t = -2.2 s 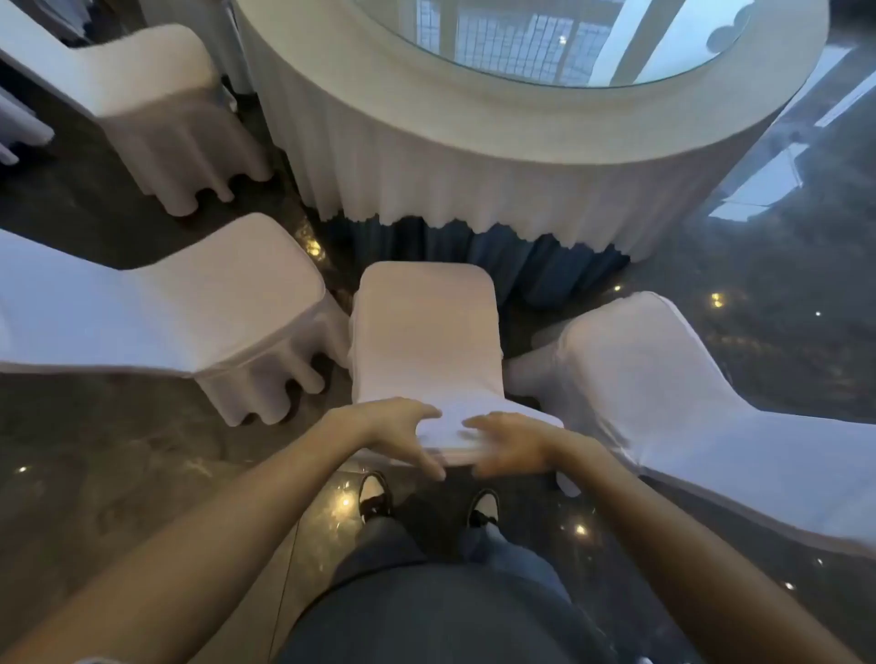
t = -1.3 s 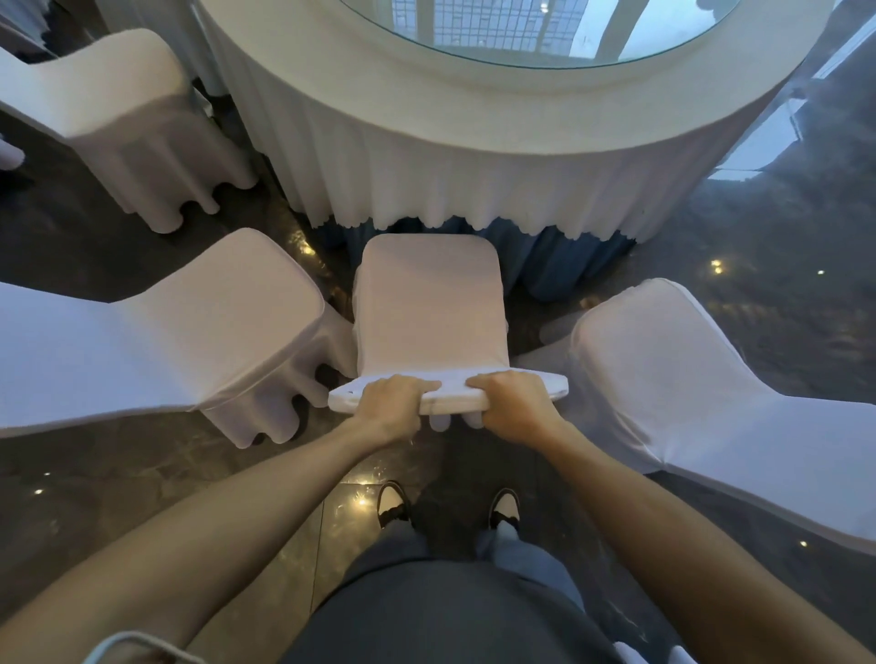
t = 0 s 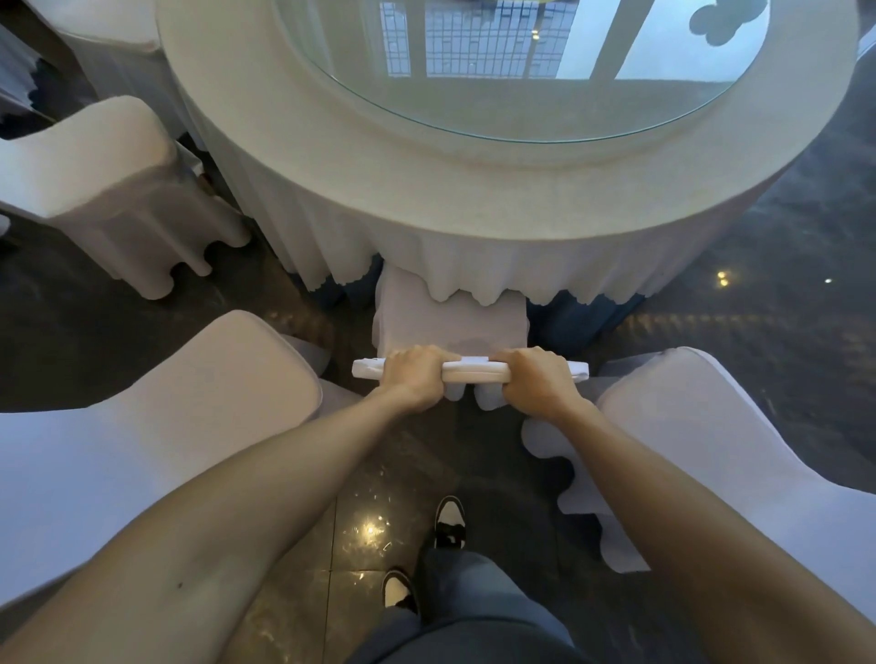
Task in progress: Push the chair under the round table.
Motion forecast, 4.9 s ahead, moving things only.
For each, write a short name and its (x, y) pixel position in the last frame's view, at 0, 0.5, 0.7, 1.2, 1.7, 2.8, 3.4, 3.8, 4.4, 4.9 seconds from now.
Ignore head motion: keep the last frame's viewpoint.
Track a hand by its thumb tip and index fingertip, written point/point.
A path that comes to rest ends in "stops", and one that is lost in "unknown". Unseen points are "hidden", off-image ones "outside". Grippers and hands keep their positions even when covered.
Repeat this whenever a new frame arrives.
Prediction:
white covered banquet chair: (178, 418) (178, 418) (178, 418) (178, 418) (178, 418) (188, 427) (243, 361) (280, 316) (300, 297) (304, 293)
left hand: (438, 377)/(460, 362) (414, 406)/(430, 361) (370, 431)/(395, 382) (99, 511)/(134, 443) outside outside outside (44, 352)/(85, 338) (116, 318)/(157, 303) (123, 311)/(160, 303)
right hand: (510, 383)/(493, 370) (481, 399)/(491, 370) (438, 433)/(462, 375) (155, 548)/(203, 490) outside outside (33, 470)/(50, 456) (152, 378)/(165, 366) (195, 339)/(201, 333) (220, 334)/(225, 324)

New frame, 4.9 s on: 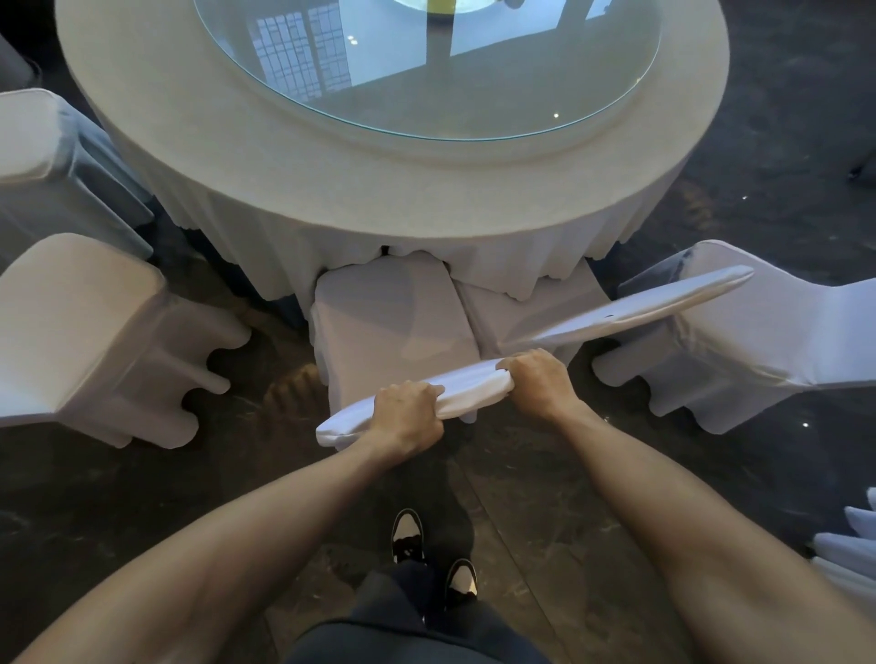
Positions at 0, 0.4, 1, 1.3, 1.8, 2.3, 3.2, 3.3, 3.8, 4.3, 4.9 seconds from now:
white covered banquet chair: (760, 335) (760, 335) (760, 335) (760, 335) (760, 335) (760, 335) (760, 335) (763, 320) (741, 321) (681, 279) (642, 250)
left hand: (428, 413)/(439, 391) (451, 414)/(443, 393) (479, 408)/(476, 391) (519, 389)/(512, 377) (728, 341)/(716, 311) outside outside outside outside outside (859, 233)/(845, 222)
right hand: (506, 389)/(501, 379) (508, 392)/(502, 372) (528, 393)/(515, 373) (568, 371)/(557, 360) (789, 344)/(778, 314) outside outside outside outside outside outside

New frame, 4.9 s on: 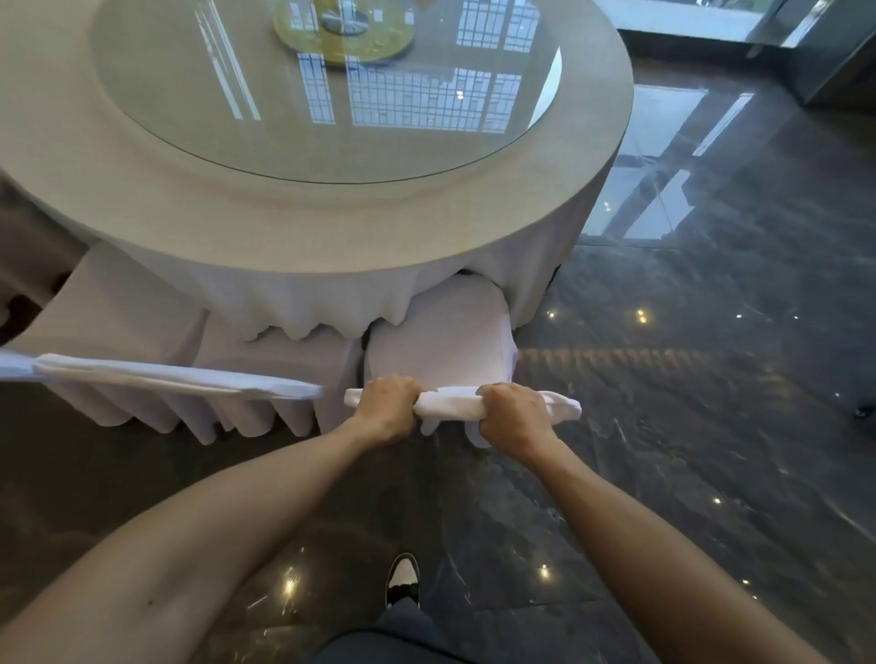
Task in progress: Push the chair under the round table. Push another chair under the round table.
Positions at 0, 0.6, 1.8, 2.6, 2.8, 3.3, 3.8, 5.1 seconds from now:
white covered banquet chair: (445, 359) (444, 358) (444, 396) (444, 396) (444, 396) hidden hidden hidden
left hand: (410, 415)/(428, 397) (419, 411)/(441, 388) (634, 281)/(611, 267) (721, 142)/(696, 145) (727, 104)/(701, 108) (731, 35)/(705, 39) outside outside
right hand: (492, 416)/(483, 411) (501, 413)/(477, 395) (684, 288)/(669, 268) (749, 157)/(741, 156) (750, 122)/(741, 122) (744, 42)/(733, 42) outside outside

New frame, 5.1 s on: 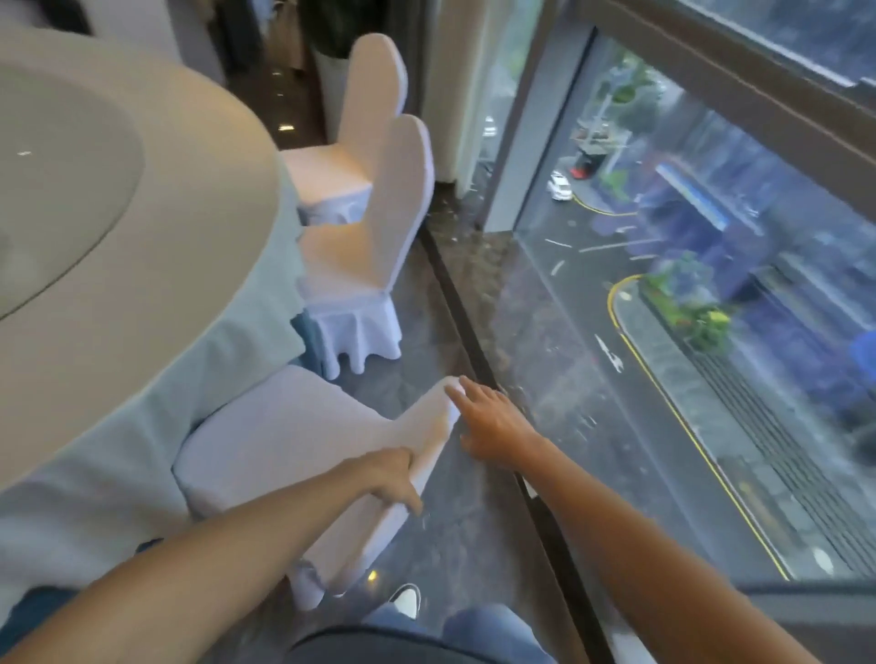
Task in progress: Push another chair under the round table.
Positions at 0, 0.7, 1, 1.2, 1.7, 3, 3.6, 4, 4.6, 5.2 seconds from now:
white covered banquet chair: (315, 452) (322, 459) (312, 434) (299, 414) (277, 381) (284, 407) stops
white covered banquet chair: (359, 253) (359, 253) (359, 253) (359, 253) (359, 253) (359, 253) (362, 244) (349, 241) (321, 234) (331, 221)
left hand: (421, 515)/(406, 478) (417, 493)/(405, 459) (405, 424)/(396, 397) (385, 382)/(374, 358) (342, 314)/(323, 299) (407, 171)/(372, 184) (432, 163)/(413, 162) (405, 158)/(387, 154) (349, 167)/(339, 166) (353, 148)/(341, 152)
right hand: (465, 433)/(448, 383) (442, 418)/(427, 418) (426, 361)/(410, 365) (404, 325)/(390, 331) (353, 268)/(336, 276) (384, 161)/(370, 163) (422, 127)/(399, 132) (394, 130)/(380, 140) (352, 138)/(339, 145) (353, 132)/(342, 137)

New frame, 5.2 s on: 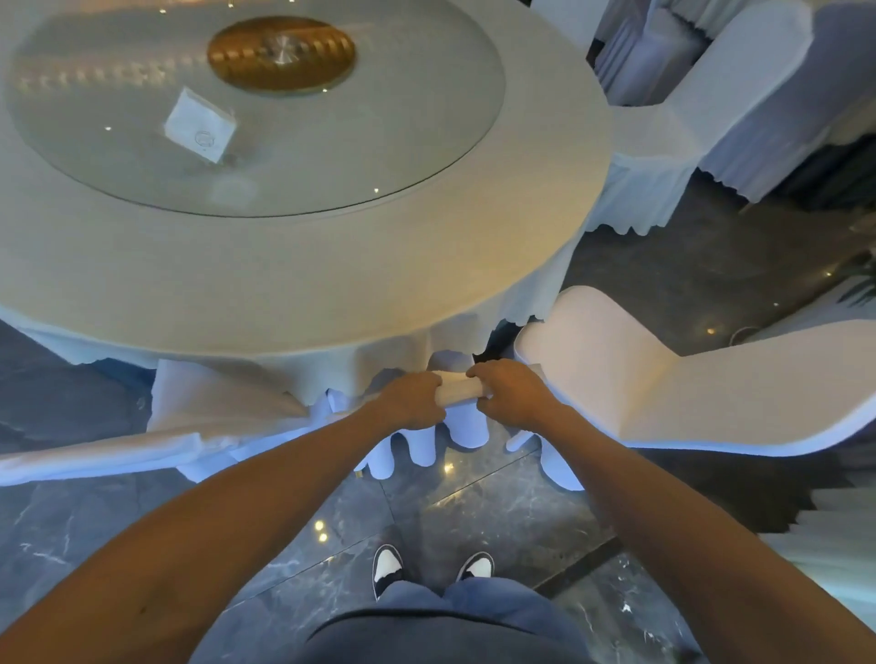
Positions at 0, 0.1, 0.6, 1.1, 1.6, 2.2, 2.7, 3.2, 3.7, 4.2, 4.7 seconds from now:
white covered banquet chair: (445, 404) (452, 405) (460, 389) stops
white covered banquet chair: (643, 376) (643, 376) (643, 376) (643, 376) (645, 377) (626, 366) (582, 328) (568, 323) (561, 328) (506, 349) (506, 349)
left hand: (442, 410)/(442, 391) (468, 401)/(466, 389) (695, 378)/(673, 333) outside/(873, 377) (858, 437)/(840, 397) (785, 411)/(780, 377) (677, 341)/(679, 333) (647, 329)/(646, 328) (643, 328)/(639, 326) (705, 303)/(679, 293) (742, 186)/(713, 188)
right hand: (484, 398)/(470, 384) (507, 396)/(490, 388) (715, 368)/(706, 330) outside (868, 404)/(857, 377) (828, 366)/(806, 336) (746, 326)/(733, 327) (714, 314)/(697, 315) (708, 313)/(684, 312) (726, 281)/(695, 281) (786, 183)/(761, 184)

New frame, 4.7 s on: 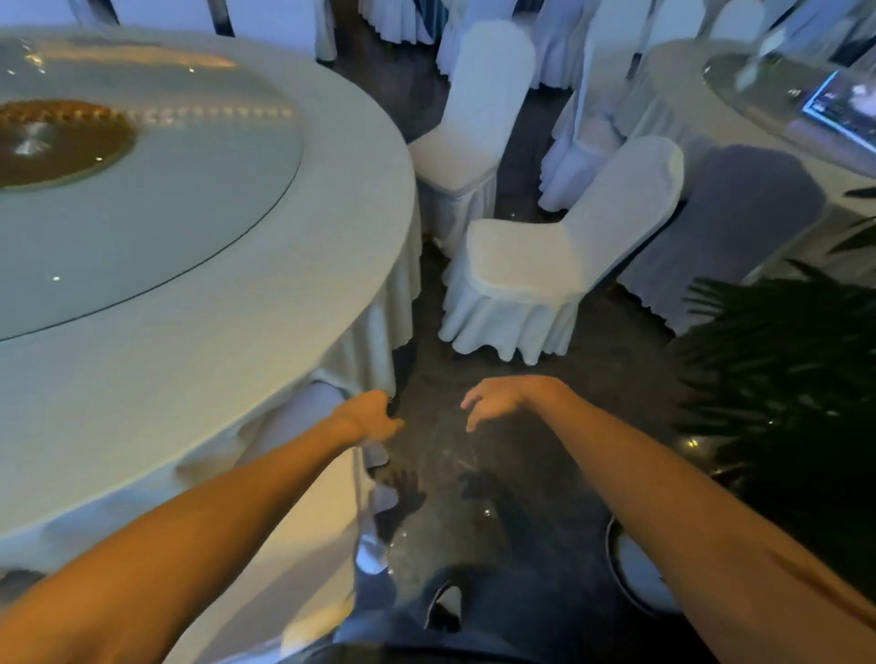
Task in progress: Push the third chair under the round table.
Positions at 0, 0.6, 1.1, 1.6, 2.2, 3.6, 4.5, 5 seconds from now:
white covered banquet chair: (547, 260) (547, 260) (547, 260) (547, 260) (558, 246) (549, 164) (516, 118) (534, 63)
left hand: (404, 419)/(387, 406) (538, 249)/(512, 247) (591, 174)/(572, 157) (644, 172)/(614, 167) (672, 172)/(648, 168) (607, 130)/(595, 127) (532, 125)/(519, 128) (515, 53)/(506, 59)
right hand: (466, 426)/(461, 409) (567, 267)/(560, 268) (612, 167)/(617, 151) (667, 148)/(667, 129) (661, 155)/(651, 153) (586, 116)/(582, 121) (520, 102)/(516, 105) (505, 48)/(493, 52)

